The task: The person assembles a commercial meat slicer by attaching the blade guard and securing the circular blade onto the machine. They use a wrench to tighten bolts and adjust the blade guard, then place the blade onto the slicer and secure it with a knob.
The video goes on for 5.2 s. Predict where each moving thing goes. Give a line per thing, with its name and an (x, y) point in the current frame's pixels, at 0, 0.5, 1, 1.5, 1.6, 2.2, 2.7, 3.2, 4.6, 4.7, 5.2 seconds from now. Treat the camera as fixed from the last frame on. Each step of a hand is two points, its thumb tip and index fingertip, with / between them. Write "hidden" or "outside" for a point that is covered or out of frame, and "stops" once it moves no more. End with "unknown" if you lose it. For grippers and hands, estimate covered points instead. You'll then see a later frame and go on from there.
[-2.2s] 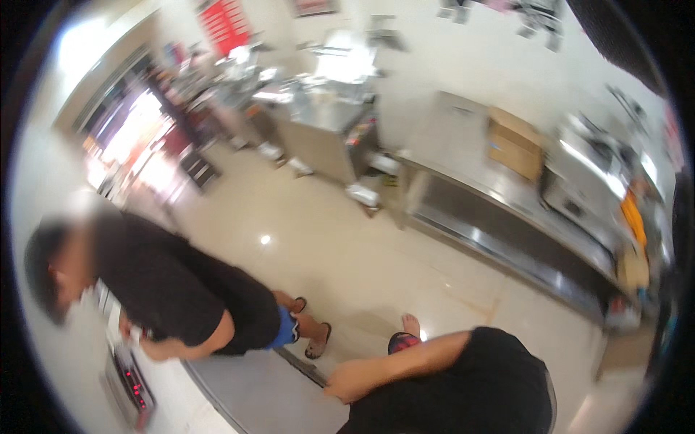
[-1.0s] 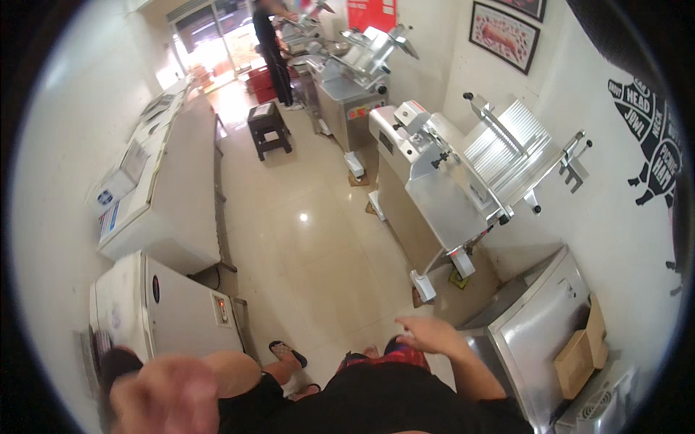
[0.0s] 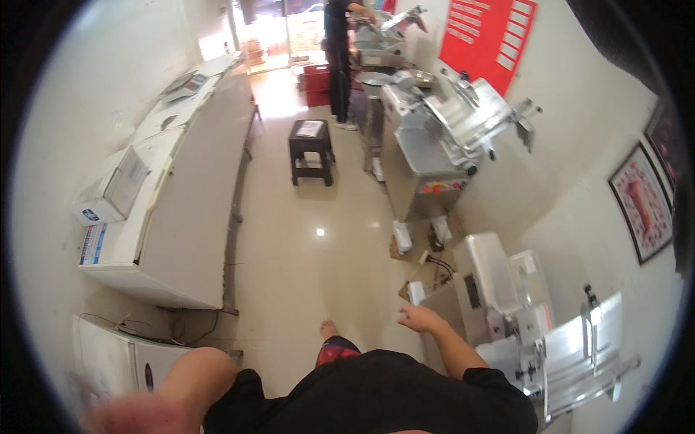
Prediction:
right hand: (395, 323)/(398, 313) (390, 323)/(391, 328) (386, 236)/(385, 240) (380, 221)/(377, 226) (376, 220)/(374, 226) (349, 177)/(350, 181) (353, 112)/(357, 110) (373, 91)/(377, 88) (413, 98)/(415, 100) (412, 97)/(414, 100) (376, 67)/(374, 72)

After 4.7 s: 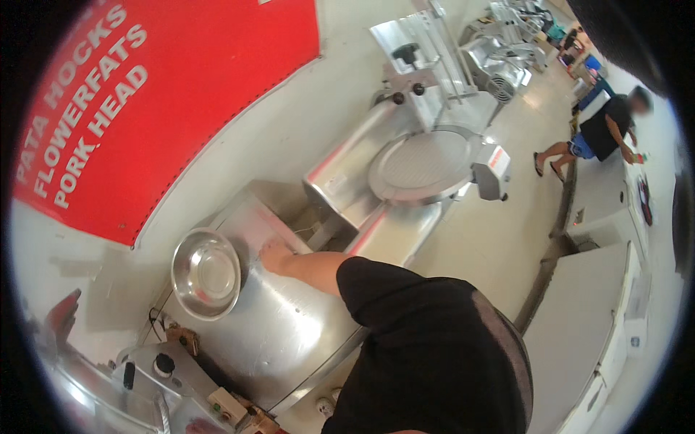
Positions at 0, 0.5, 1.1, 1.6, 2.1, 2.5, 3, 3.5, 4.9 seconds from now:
small silver wrench: hidden (348, 323) (447, 248) (419, 236) (405, 235) (398, 241) (404, 237) (408, 224) hidden
left hand: (196, 424)/(193, 422) (251, 393)/(245, 384) (443, 251)/(445, 238) (388, 211)/(389, 207) (370, 206)/(375, 204) (370, 208)/(373, 207) (373, 208)/(380, 208) (354, 202)/(358, 203) (395, 186)/(398, 177)
right hand: (268, 259)/(267, 254) (345, 335)/(347, 336) (453, 255)/(451, 259) (426, 238)/(422, 242) (414, 245)/(407, 251) (408, 251)/(401, 256) (414, 250)/(408, 254) (419, 232)/(409, 231) (393, 201)/(391, 197)

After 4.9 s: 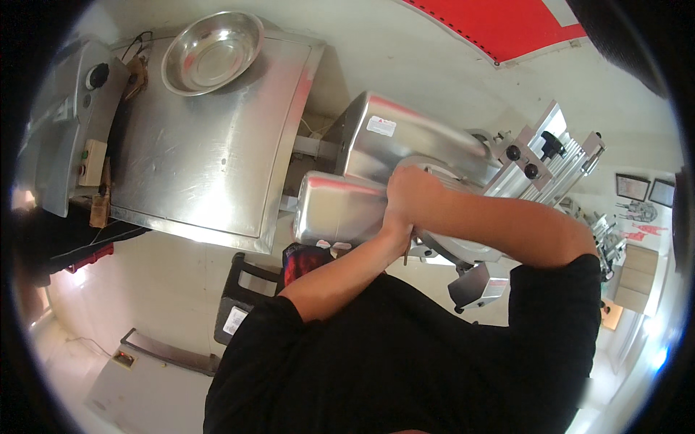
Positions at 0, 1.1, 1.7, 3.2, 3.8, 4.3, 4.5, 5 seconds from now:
left hand: (415, 193)/(423, 191) (416, 196)/(424, 203) (415, 198)/(424, 206) (415, 199)/(423, 204) (409, 197)/(416, 202) (408, 189)/(417, 193) (409, 188)/(420, 192) (413, 196)/(422, 200)
right hand: (398, 199)/(400, 194) (412, 173)/(423, 169) (404, 154)/(422, 150) (410, 167)/(424, 153) (412, 183)/(421, 176) (398, 218)/(401, 213) (407, 192)/(410, 188) (406, 163)/(421, 156)

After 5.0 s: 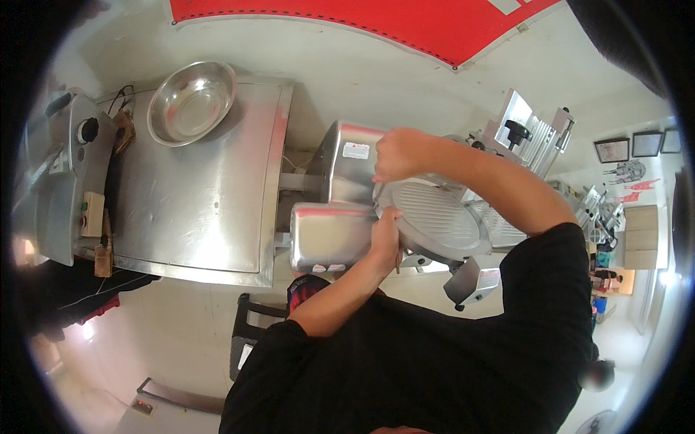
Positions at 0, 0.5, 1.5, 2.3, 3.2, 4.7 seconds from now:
small silver wrench: (377, 190) (375, 191) (418, 116) (381, 204) (348, 154) (376, 207)
thin dark metal hand tool: (399, 265) (398, 264) (381, 266) (391, 266) (398, 264) (392, 267)
right hand: (382, 180)/(395, 170) (377, 186)/(392, 176) (419, 129)/(419, 142) (403, 204)/(407, 198) (370, 155)/(375, 148) (390, 197)/(393, 191)

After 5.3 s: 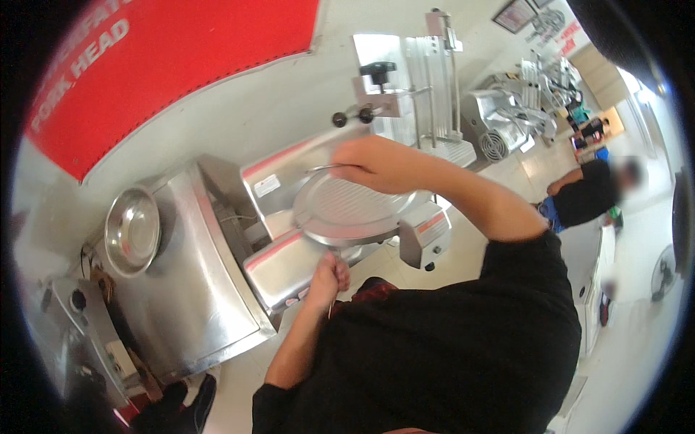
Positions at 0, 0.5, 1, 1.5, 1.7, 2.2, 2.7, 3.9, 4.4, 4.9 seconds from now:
small silver wrench: (324, 167) (445, 251) (397, 191) (369, 171) (367, 171) (371, 171) (499, 218) (352, 155) stops
thin dark metal hand tool: (331, 306) (437, 253) hidden hidden hidden hidden hidden hidden hidden hidden
left hand: (334, 253)/(345, 270) (427, 241)/(433, 243) (377, 185)/(373, 180) (345, 165)/(351, 160) (348, 167)/(353, 161) (340, 168)/(343, 162) (380, 174)/(385, 170) (344, 272)/(343, 268) stops
right hand: (346, 178)/(352, 175) (446, 257)/(443, 254) (403, 194)/(398, 190) (376, 175)/(371, 166) (375, 177)/(370, 166) (380, 175)/(374, 168) (496, 223)/(489, 219) (359, 148)/(356, 148) (348, 155)/(351, 152) (363, 152)/(363, 154)

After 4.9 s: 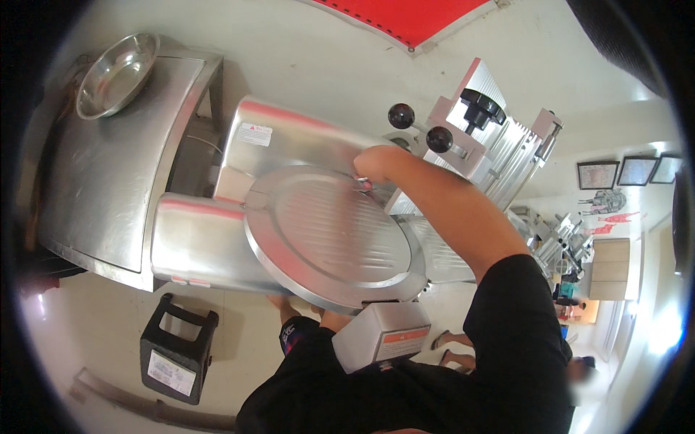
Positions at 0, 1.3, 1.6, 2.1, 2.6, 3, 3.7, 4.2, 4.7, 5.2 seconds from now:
small silver wrench: (361, 180) (346, 170) (362, 183) (354, 175) (364, 182) (354, 176) (357, 182) stops
left hand: (269, 281)/(271, 277) (272, 280)/(273, 277) (272, 277)/(273, 275) (269, 276)/(270, 274) (273, 278)/(273, 276) (273, 279)/(273, 277) (271, 281)/(272, 279) (271, 285)/(271, 284) (278, 291)/(278, 290) (280, 298)/(280, 297)
right hand: (375, 183)/(374, 184) (355, 167)/(356, 166) (374, 183)/(371, 185) (364, 168)/(367, 169) (380, 181)/(375, 187) (361, 164)/(364, 163) (366, 172)/(365, 173) (385, 176)/(379, 179) (373, 183)/(372, 185) (370, 181)/(370, 180)

